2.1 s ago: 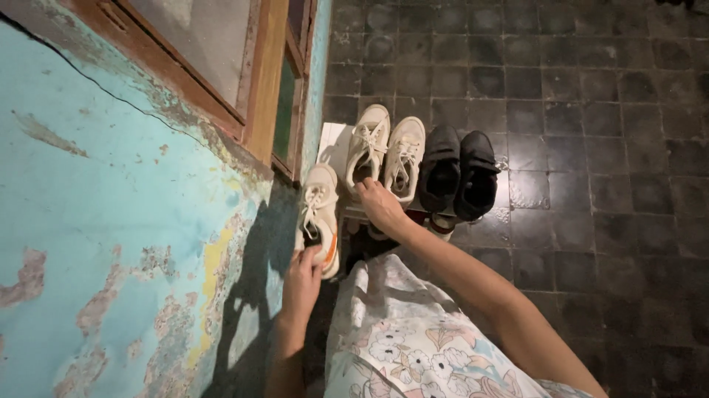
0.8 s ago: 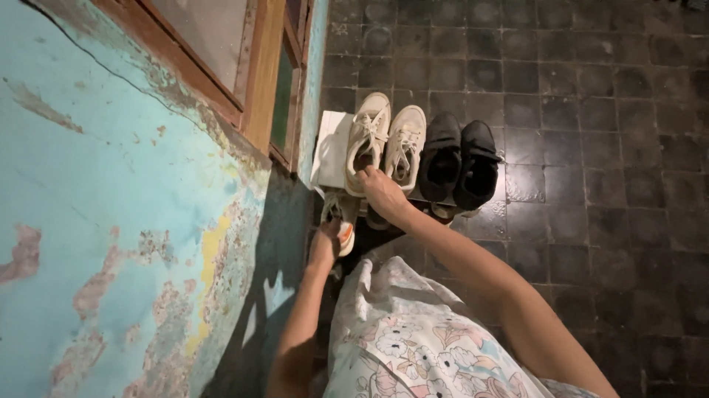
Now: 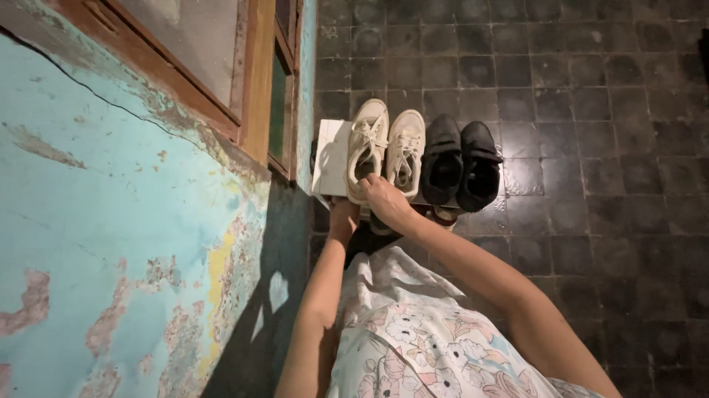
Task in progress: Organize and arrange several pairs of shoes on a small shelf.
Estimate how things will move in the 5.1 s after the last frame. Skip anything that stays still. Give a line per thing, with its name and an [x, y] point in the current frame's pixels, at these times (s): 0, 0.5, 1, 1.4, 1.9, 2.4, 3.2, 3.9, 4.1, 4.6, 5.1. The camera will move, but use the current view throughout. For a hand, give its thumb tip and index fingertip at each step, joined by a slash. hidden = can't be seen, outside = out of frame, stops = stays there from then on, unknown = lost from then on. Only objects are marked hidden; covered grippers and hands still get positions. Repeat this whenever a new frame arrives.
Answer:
white sneaker with orange patch: [368, 148] [368, 148] [368, 148] [368, 148] [370, 144] [364, 146] [335, 151] stops
left hand: [356, 209]/[357, 201] [356, 214]/[357, 199] [352, 232]/[350, 207] [341, 198]/[340, 178] [350, 198]/[363, 170] [352, 188]/[361, 174] [334, 194]/[337, 183] stops
right hand: [370, 194]/[365, 186] [369, 195]/[364, 187] [368, 194]/[363, 186] [366, 194]/[364, 185] [365, 193]/[363, 176] [365, 196]/[361, 186] [378, 197]/[376, 175] [386, 196]/[392, 188] [386, 196]/[392, 190] [380, 200]/[385, 190] [378, 198]/[384, 191]

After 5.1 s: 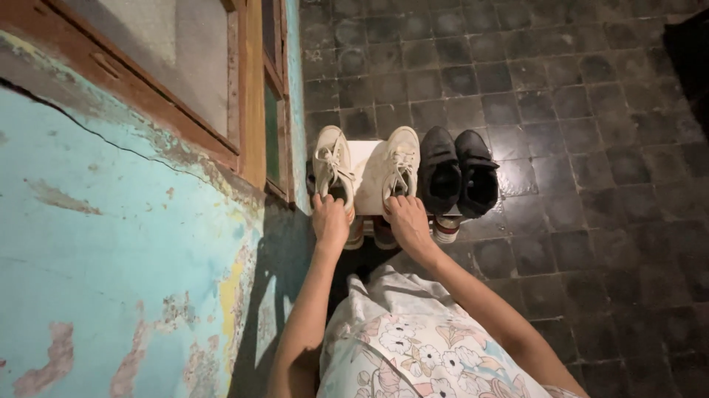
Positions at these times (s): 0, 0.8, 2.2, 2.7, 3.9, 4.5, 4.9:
white sneaker with dark red patch: [401, 170] [370, 165] stops
black velcro shoe: [440, 170] [440, 170] [426, 171] [406, 176] stops
left hand: [344, 213]/[341, 206] [341, 210]/[343, 205] [349, 209]/[359, 177] stops
right hand: [385, 214]/[390, 207] [366, 211]/[363, 201] [411, 209]/[415, 200] [392, 218]/[396, 208] stops

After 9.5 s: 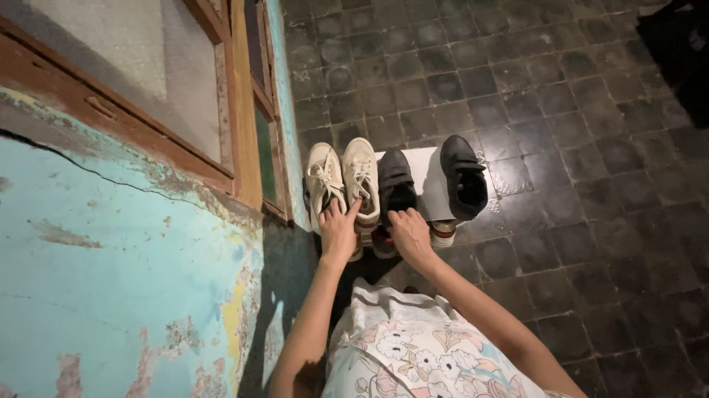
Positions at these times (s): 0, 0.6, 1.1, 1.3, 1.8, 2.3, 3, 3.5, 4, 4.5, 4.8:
black velcro shoe: [397, 188] [397, 187] [397, 186] [396, 186] [419, 212] [427, 166] stops
dark shoe with red lining: hidden hidden hidden hidden hidden hidden hidden hidden [418, 230] [445, 260] [426, 241]
left hand: [352, 230]/[358, 198] [352, 231]/[357, 197] [356, 232]/[357, 198] [355, 232]/[357, 198] [349, 225]/[357, 198] [403, 218]/[410, 185] [423, 210]/[419, 183] [401, 217]/[404, 205] [385, 211]/[385, 191] [381, 213]/[370, 188] [379, 220]/[374, 206]
right hand: [390, 230]/[393, 221] [389, 229]/[392, 220] [388, 228]/[392, 221] [386, 227]/[389, 218] [419, 266]/[418, 249] [416, 209]/[418, 200] [459, 209]/[461, 192] [411, 224]/[407, 207] [420, 221]/[417, 228] [446, 282]/[443, 262] [440, 272]/[438, 249]

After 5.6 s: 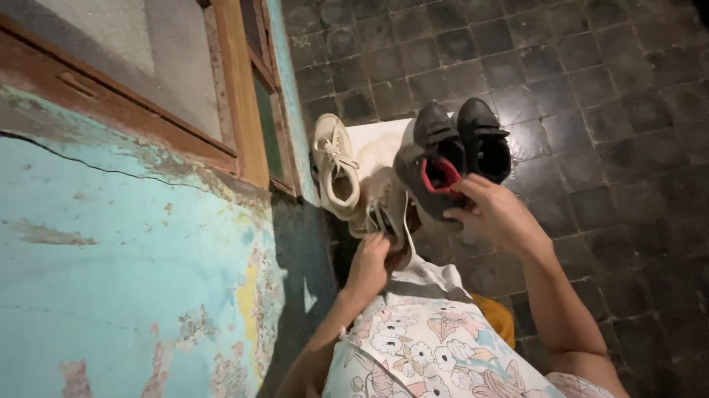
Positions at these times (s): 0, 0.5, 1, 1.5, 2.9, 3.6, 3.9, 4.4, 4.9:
white sneaker with dark red patch: [387, 218] [399, 236] [398, 234] [387, 232] [399, 246] [412, 217] [408, 203] [411, 207] [416, 212]
dark shoe with red lining: [431, 184] [397, 140] [396, 136] [402, 143] stops
dark shoe with red lining: hidden hidden hidden hidden [449, 231] [480, 234] [468, 230] [454, 221] [417, 181]
left hand: [379, 254]/[386, 248] [409, 286]/[399, 274] [405, 285]/[399, 272] [394, 281]/[384, 261] [405, 287]/[399, 270] [415, 215]/[418, 211] [425, 210]/[420, 194] [429, 215]/[424, 195] [387, 180]/[384, 169]
right hand: [450, 216]/[452, 190] [399, 174]/[404, 161] [402, 175]/[404, 160] [440, 188]/[445, 176] [460, 258]/[459, 242] [502, 273]/[499, 252] [497, 274]/[491, 251] [483, 264]/[478, 244] [447, 230]/[442, 209]

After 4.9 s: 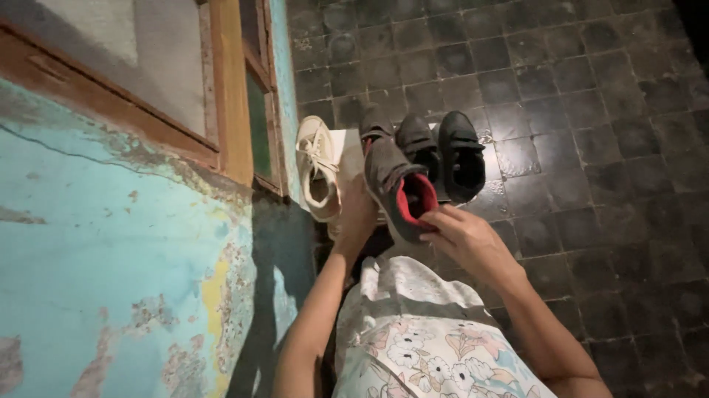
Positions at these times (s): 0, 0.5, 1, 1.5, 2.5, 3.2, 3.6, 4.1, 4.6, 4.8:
dark shoe with red lining: [401, 190] [373, 157] [369, 149] [358, 155] [353, 165] stops
left hand: [375, 187]/[373, 176] [392, 211]/[392, 202] [338, 218]/[337, 196] [331, 210]/[328, 207] [334, 214]/[325, 207] [338, 212]/[327, 200] [334, 212]/[331, 198] [331, 209]/[329, 197] [331, 212]/[326, 197] [337, 213]/[330, 195]
right hand: [426, 241]/[423, 220] [390, 203]/[391, 185] [377, 190]/[383, 173] [368, 196]/[371, 182] [364, 206]/[361, 184] [396, 211]/[396, 185] [395, 207]/[396, 195] [368, 202]/[364, 180] [372, 208]/[369, 186] [401, 207]/[402, 184]

